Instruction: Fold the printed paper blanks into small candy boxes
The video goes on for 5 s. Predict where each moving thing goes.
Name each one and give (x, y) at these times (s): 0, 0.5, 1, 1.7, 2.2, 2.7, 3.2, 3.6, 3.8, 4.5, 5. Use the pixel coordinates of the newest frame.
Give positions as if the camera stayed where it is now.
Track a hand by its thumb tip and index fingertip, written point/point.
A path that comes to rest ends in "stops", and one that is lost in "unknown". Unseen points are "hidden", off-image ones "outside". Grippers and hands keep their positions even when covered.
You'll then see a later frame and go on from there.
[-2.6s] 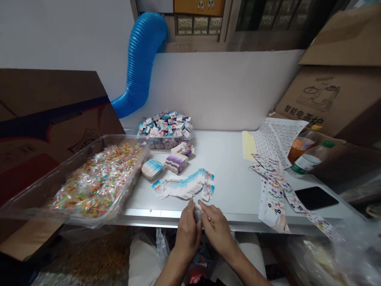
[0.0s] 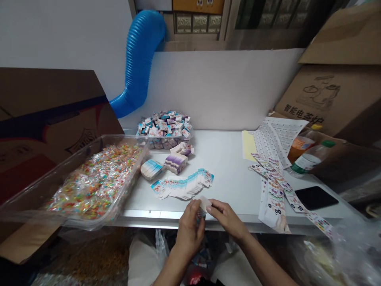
white and blue paper candy box: (204, 207) (201, 211) (200, 212) (198, 215) hidden hidden hidden hidden hidden hidden hidden
white and blue paper candy box: hidden hidden hidden hidden (208, 179) (201, 191) (203, 207) (203, 207) (200, 206) (199, 212) (199, 215)
left hand: (199, 217)/(201, 201) (199, 219)/(201, 203) (196, 220)/(196, 203) (193, 218)/(196, 202) (203, 245)/(198, 218) (201, 213)/(193, 193) (197, 216)/(202, 199) (198, 220)/(204, 205) (199, 216)/(201, 204) (197, 219)/(197, 202) (197, 219)/(196, 202)
right hand: (207, 207)/(202, 209) (205, 211)/(198, 202) (206, 214)/(198, 204) (203, 219)/(197, 203) (207, 187)/(207, 175) (213, 189)/(209, 191) (205, 207)/(198, 204) (205, 206)/(202, 208) (205, 210)/(199, 207) (203, 209)/(197, 201) (204, 218)/(197, 204)

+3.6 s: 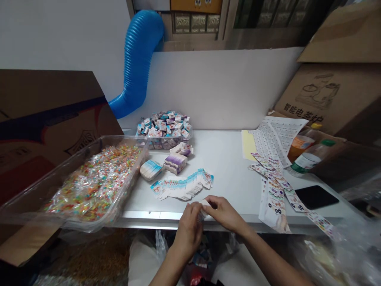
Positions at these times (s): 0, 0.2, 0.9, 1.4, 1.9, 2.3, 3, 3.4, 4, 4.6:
white and blue paper candy box: (203, 208) (200, 207) (199, 213) (199, 216) (201, 224) hidden hidden hidden hidden hidden
white and blue paper candy box: hidden hidden hidden hidden hidden (209, 179) (203, 209) (203, 211) (203, 209) (198, 208)
left hand: (198, 221)/(204, 206) (199, 217)/(200, 205) (197, 220)/(197, 203) (197, 220)/(196, 203) (199, 231)/(198, 213) (200, 228)/(199, 213) (192, 218)/(200, 201) (196, 220)/(199, 203) stops
right hand: (205, 207)/(202, 209) (205, 211)/(199, 208) (202, 210)/(197, 202) (204, 219)/(197, 205) (207, 201)/(204, 194) (213, 184)/(210, 184) (204, 210)/(204, 208) (205, 208)/(204, 211) (205, 208)/(203, 210) (200, 210)/(194, 205)

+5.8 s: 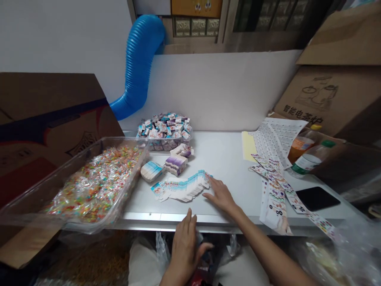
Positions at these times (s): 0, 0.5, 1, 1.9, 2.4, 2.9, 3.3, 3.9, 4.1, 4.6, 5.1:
white and blue paper candy box: (208, 181) (208, 181) (204, 208) (198, 209) (197, 211) (200, 226) hidden hidden hidden hidden hidden
white and blue paper candy box: hidden hidden hidden hidden hidden hidden (207, 179) (202, 208) (202, 210) (201, 205) (201, 209)
left hand: (204, 238)/(196, 216) (202, 217)/(194, 200) (200, 215)/(204, 200) (198, 219)/(198, 203) (194, 221)/(193, 202) (199, 231)/(199, 210) (199, 228)/(196, 209) (192, 218)/(197, 199) (191, 221)/(198, 202) (196, 222)/(200, 204) (195, 220)/(197, 205)
right hand: (206, 193)/(206, 180) (214, 187)/(210, 186) (206, 206)/(201, 206) (202, 209)/(196, 202) (203, 220)/(194, 205) (207, 198)/(203, 194) (210, 184)/(207, 183) (203, 207)/(204, 209) (203, 213)/(201, 213) (202, 207)/(202, 208) (201, 212)/(196, 207)

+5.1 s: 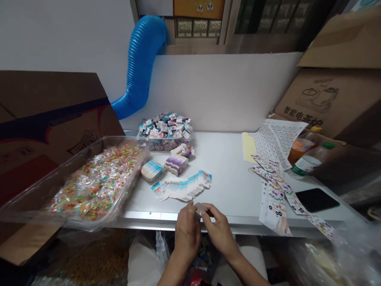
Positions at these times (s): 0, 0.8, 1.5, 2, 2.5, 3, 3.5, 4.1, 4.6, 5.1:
white and blue paper candy box: (201, 209) (197, 216) hidden hidden hidden hidden hidden hidden hidden hidden
white and blue paper candy box: hidden hidden (207, 180) (201, 203) (203, 208) (196, 208) (197, 209) (197, 209) (194, 209) (194, 211)
left hand: (194, 220)/(196, 205) (193, 220)/(192, 202) (203, 234)/(196, 212) (196, 211)/(195, 192) (193, 218)/(199, 201) (196, 217)/(194, 203) (196, 218)/(196, 206) (193, 219)/(196, 206) (193, 218)/(193, 201) (193, 219)/(192, 200)
right hand: (201, 212)/(196, 206) (203, 222)/(194, 204) (206, 186)/(204, 178) (203, 201)/(201, 205) (206, 209)/(207, 214) (202, 210)/(199, 214) (201, 212)/(196, 211) (204, 203)/(197, 213) (197, 209)/(191, 202) (198, 209)/(191, 203)

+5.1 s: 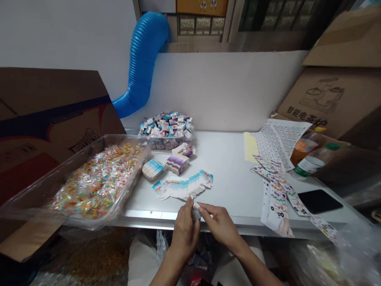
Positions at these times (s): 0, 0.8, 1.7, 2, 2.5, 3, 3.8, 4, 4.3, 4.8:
white and blue paper candy box: hidden hidden (209, 180) (209, 180) (203, 207) (200, 207) (197, 206) (199, 209) (196, 209) (196, 214)
left hand: (195, 219)/(193, 200) (196, 221)/(191, 202) (198, 230)/(197, 215) (199, 213)/(194, 196) (197, 219)/(197, 199) (192, 219)/(196, 205) (197, 215)/(193, 199) (197, 217)/(195, 202) (198, 219)/(194, 201) (197, 223)/(193, 201)
right hand: (200, 209)/(192, 203) (203, 223)/(193, 207) (209, 185)/(207, 186) (215, 184)/(210, 183) (204, 209)/(204, 210) (203, 209)/(206, 214) (201, 208)/(194, 204) (198, 209)/(193, 204) (199, 209)/(194, 201) (204, 225)/(193, 206)

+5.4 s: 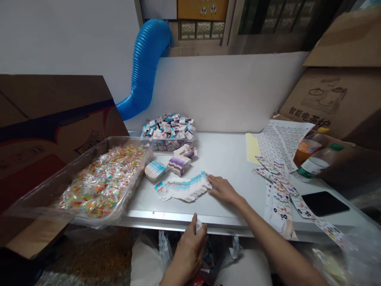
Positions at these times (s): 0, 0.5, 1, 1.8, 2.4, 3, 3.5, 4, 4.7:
white and blue paper candy box: (208, 182) (203, 202) (205, 209) (199, 208) (199, 213) (196, 218) (198, 229) hidden hidden
white and blue paper candy box: hidden hidden hidden hidden hidden hidden (207, 182) (202, 200) (206, 209)
left hand: (201, 240)/(207, 226) (201, 211)/(197, 192) (198, 219)/(202, 203) (197, 217)/(197, 204) (197, 221)/(196, 203) (198, 224)/(195, 204) (197, 235)/(196, 215) (202, 215)/(192, 195) (196, 221)/(201, 203)
right hand: (210, 191)/(207, 180) (209, 198)/(206, 202) (208, 209)/(206, 211) (202, 210)/(197, 208) (203, 214)/(196, 204) (203, 225)/(193, 211) (209, 188)/(206, 178) (212, 193)/(208, 196) (208, 211)/(210, 214)

